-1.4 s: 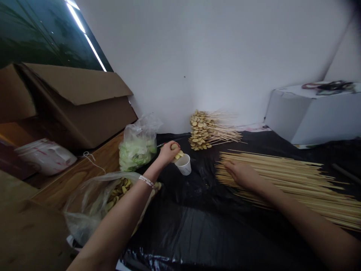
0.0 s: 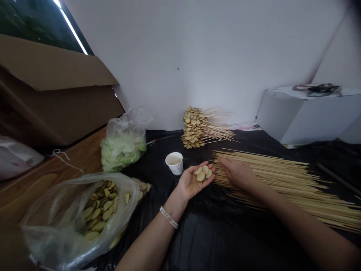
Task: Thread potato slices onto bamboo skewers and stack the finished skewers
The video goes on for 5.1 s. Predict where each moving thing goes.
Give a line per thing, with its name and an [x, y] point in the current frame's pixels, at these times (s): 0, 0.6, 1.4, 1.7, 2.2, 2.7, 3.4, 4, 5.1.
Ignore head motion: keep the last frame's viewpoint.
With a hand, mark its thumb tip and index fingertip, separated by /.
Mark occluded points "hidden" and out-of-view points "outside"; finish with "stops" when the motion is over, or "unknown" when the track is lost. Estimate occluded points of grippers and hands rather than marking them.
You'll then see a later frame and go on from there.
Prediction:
handful of potato slices: [203, 173] [202, 172] [200, 181] [199, 183] [197, 179] [197, 180] [198, 180] [200, 181] hidden
left hand: [200, 168]/[207, 162] [198, 167]/[207, 160] [203, 167]/[207, 169] [206, 169]/[206, 169] [201, 166]/[200, 166] [204, 167]/[202, 165] [205, 168]/[203, 166] [207, 168]/[207, 169] [204, 167]/[204, 168]
right hand: [224, 166]/[221, 167] [213, 180]/[204, 174] [220, 172]/[211, 165] [217, 174]/[208, 165] [220, 170]/[215, 169] [216, 173]/[211, 172] [216, 173]/[211, 172] [216, 173]/[212, 175] [217, 170]/[217, 176]

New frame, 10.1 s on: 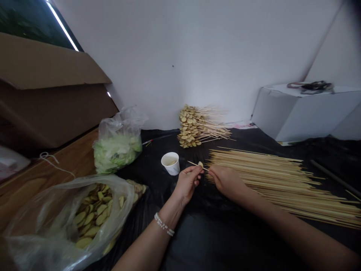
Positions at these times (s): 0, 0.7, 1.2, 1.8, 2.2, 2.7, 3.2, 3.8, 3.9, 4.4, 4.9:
bamboo skewer: [204, 169] [200, 164] [203, 158] [204, 164] [201, 169] [203, 164] [209, 152] [203, 161] [205, 163] [212, 162] [212, 166]
handful of potato slices: hidden [196, 181] [197, 177] [198, 175] [198, 179] [201, 178] [203, 177] [194, 176] [193, 176] [190, 176] [188, 177]
half-moon potato slice: [200, 165] [204, 167] [208, 161] [207, 165] [206, 165] [206, 166] [211, 156] [207, 164] [208, 164] [217, 163] [219, 167]
round potato slice: hidden hidden hidden hidden hidden hidden [210, 168] [197, 168] [195, 168] [191, 167] [190, 164]
left hand: [203, 167]/[202, 170] [199, 165]/[203, 169] [198, 180]/[202, 163] [191, 163]/[202, 160] [193, 164]/[206, 162] [193, 164]/[207, 164] [202, 170]/[207, 168] [196, 167]/[195, 165] [195, 166]/[194, 164] [193, 166]/[191, 162] [190, 164]/[189, 163]
right hand: [210, 172]/[211, 178] [211, 170]/[210, 176] [213, 166]/[212, 172] [207, 176]/[208, 176] [205, 180]/[204, 177] [207, 173]/[208, 171] [212, 165]/[214, 163] [210, 169]/[210, 170] [214, 166]/[214, 170] [223, 164]/[227, 172] [226, 168]/[227, 175]

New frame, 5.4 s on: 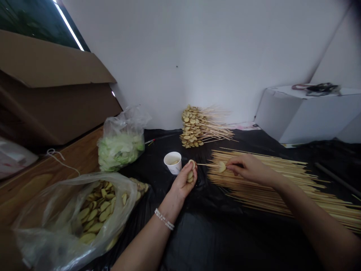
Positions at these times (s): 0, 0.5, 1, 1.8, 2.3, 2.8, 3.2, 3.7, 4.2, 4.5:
bamboo skewer: [215, 166] [214, 167] [213, 167] [214, 166] [212, 167] [211, 169] [210, 167] [209, 168] stops
half-moon potato slice: [222, 166] [221, 168] [219, 169] [220, 168] [218, 167] [215, 169] [214, 168] [213, 168] [211, 169] [212, 171]
left hand: [193, 164]/[191, 162] [195, 165]/[192, 164] [196, 165]/[192, 165] [196, 163]/[195, 165] stops
right hand: [229, 167]/[230, 174] [228, 168]/[231, 176] [225, 168]/[229, 176] [225, 169]/[231, 176] [223, 169]/[228, 176] [221, 170]/[225, 177] [219, 169]/[222, 176] [219, 171]/[219, 177] [220, 172]/[217, 175] [217, 172]/[219, 179]

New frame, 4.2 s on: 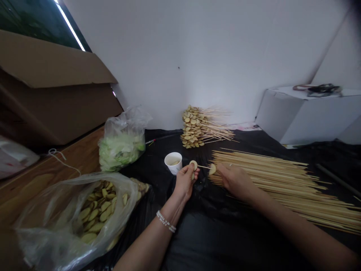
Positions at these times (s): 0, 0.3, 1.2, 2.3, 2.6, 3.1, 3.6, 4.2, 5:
bamboo skewer: [209, 168] [209, 171] [206, 170] [205, 168] [205, 170] [205, 170] [205, 170] [209, 158] [208, 159]
half-moon potato slice: [212, 169] [213, 171] [210, 171] [209, 170] [208, 171] [208, 171] [208, 171] [213, 161] [213, 162]
round potato slice: [193, 165] [194, 165] [194, 165] [199, 166] [200, 167] [200, 167] [202, 168] [207, 157] [207, 158]
left hand: [196, 163]/[197, 167] [197, 163]/[198, 167] [199, 164]/[200, 168] [202, 164]/[203, 170] [201, 165]/[204, 170] [202, 165]/[206, 171] [203, 166]/[207, 172] [198, 164]/[206, 166] [201, 166]/[201, 166]

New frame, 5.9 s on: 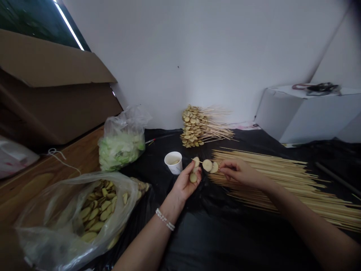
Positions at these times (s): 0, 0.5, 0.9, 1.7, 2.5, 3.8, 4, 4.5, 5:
right hand: [219, 170]/[223, 176] [220, 170]/[222, 176] [221, 169]/[223, 176] [222, 170]/[223, 176] [223, 170]/[226, 178] [221, 172]/[224, 179] [220, 174]/[224, 182] [219, 175]/[224, 183] [217, 174]/[220, 181]

